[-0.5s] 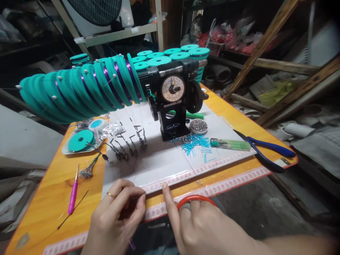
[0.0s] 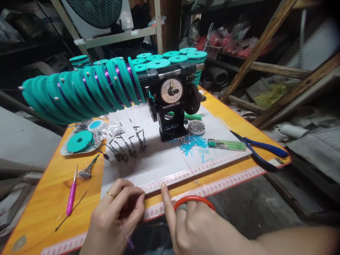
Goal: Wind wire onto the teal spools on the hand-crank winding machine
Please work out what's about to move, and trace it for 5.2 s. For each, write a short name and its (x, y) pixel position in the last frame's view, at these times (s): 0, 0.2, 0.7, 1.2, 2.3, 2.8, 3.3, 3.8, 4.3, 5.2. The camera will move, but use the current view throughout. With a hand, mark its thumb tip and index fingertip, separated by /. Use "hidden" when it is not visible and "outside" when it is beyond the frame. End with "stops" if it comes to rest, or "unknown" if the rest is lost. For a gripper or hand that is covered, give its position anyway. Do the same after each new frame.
red-handled scissors: (187, 200) (187, 200) (187, 200) (179, 248) outside outside outside (197, 230) (194, 215) (177, 222)
thin purple wire: (146, 194) (146, 193) (146, 193) (149, 226) (149, 235) (146, 237) (148, 246) (164, 211) (166, 209) (160, 187)
left hand: (142, 199)/(143, 197) (142, 200)/(144, 198) (140, 198)/(143, 198) (141, 225)/(145, 228) (142, 235)/(145, 240) (151, 222)/(155, 225) (152, 215)/(157, 216) (157, 216)/(163, 204) (157, 211)/(164, 207) (154, 190)/(156, 189)
right hand: (176, 215)/(162, 187) (175, 216)/(162, 187) (179, 215)/(163, 186) outside/(163, 242) outside outside/(140, 254) outside (173, 215)/(169, 216) (166, 209)/(168, 211) (185, 218)/(166, 184)

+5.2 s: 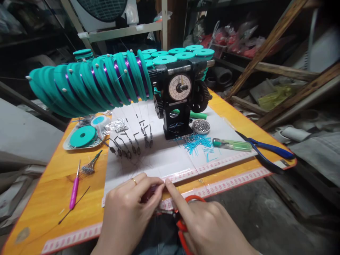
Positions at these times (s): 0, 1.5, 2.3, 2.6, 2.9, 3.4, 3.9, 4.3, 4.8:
red-handled scissors: (181, 220) (184, 227) (181, 254) (184, 252) outside (192, 244) (191, 219) (187, 224) (174, 224)
thin purple wire: (164, 184) (149, 192) (155, 228) (158, 225) (155, 225) (160, 216) (164, 193) (164, 185) (156, 187)
left hand: (158, 187)/(160, 186) (143, 200)/(146, 199) (148, 230)/(152, 235) (150, 228)/(155, 231) (154, 216)/(159, 199) (156, 214)/(163, 200) (154, 197)/(157, 195) (159, 188)/(162, 187) (151, 193)/(154, 191)
right hand: (189, 216)/(170, 182) (179, 231)/(168, 197) outside outside outside/(157, 238) (169, 230)/(162, 231) (183, 208)/(169, 197) (191, 216)/(169, 186) (185, 216)/(168, 183)

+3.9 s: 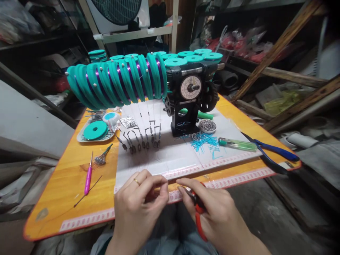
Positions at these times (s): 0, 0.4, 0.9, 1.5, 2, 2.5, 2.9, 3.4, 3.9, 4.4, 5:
red-handled scissors: (198, 208) (194, 213) (182, 212) (180, 213) (181, 212) (188, 238) (187, 241) (187, 237) (189, 241) (204, 221) (214, 209)
thin purple wire: (172, 183) (172, 177) (165, 178) (157, 181) (158, 181) (166, 210) (166, 213) (166, 212) (157, 232) (170, 208) (175, 183)
left hand: (163, 186)/(166, 185) (168, 179)/(170, 179) (160, 183)/(163, 181) (153, 185)/(156, 182) (153, 184)/(155, 183) (160, 209)/(163, 213) (159, 212)/(163, 217) (160, 211)/(164, 212) (159, 209)/(168, 182) (164, 202)/(169, 182) (168, 185)/(173, 184)
right hand: (190, 198)/(177, 187) (197, 207)/(177, 177) (191, 206)/(176, 175) (188, 207)/(175, 176) (193, 210)/(177, 176) (165, 254)/(171, 233) outside/(171, 239) (165, 246)/(175, 243) (162, 243)/(157, 223) (171, 209)/(170, 210) (186, 192)/(181, 180)

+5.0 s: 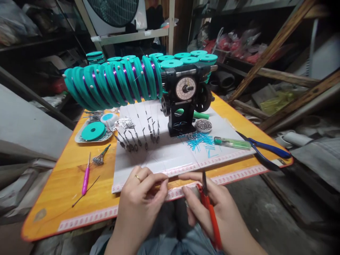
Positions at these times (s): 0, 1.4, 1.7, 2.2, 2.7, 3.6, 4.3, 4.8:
red-handled scissors: (208, 205) (178, 202) (178, 202) (180, 199) (182, 199) (181, 233) (188, 239) (202, 224)
thin purple wire: (171, 181) (157, 178) (156, 178) (156, 179) (156, 179) (159, 205) (154, 226) (166, 205)
left hand: (164, 183)/(169, 182) (153, 183)/(155, 180) (152, 183)/(154, 181) (153, 183)/(154, 182) (153, 182)/(154, 181) (153, 206)/(158, 208) (158, 195)/(164, 192) (164, 196)/(169, 181)
right hand: (182, 189)/(178, 178) (184, 204)/(171, 174) (183, 205)/(171, 175) (183, 203)/(171, 174) (184, 203)/(172, 175) (159, 247)/(160, 228) (163, 235)/(161, 234) (169, 217)/(168, 215)

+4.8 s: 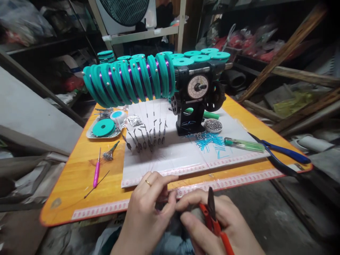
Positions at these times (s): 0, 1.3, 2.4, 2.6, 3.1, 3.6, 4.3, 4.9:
red-handled scissors: (215, 223) (197, 209) (188, 206) (188, 206) (189, 207) (190, 228) (189, 226) (208, 240)
thin purple wire: (176, 202) (179, 173) (165, 175) (163, 176) (164, 177) (166, 193) (169, 198) (168, 210)
left hand: (173, 194)/(178, 179) (173, 176)/(176, 175) (160, 181)/(164, 178) (159, 181)/(162, 178) (159, 181)/(162, 179) (161, 192)/(165, 194) (164, 198)/(167, 201) (169, 192)/(175, 189)
right hand: (180, 214)/(179, 212) (195, 205)/(183, 174) (192, 204)/(179, 174) (192, 205)/(180, 174) (195, 207)/(181, 174) (171, 238)/(173, 216) (165, 234)/(172, 213) (180, 221)/(176, 217)

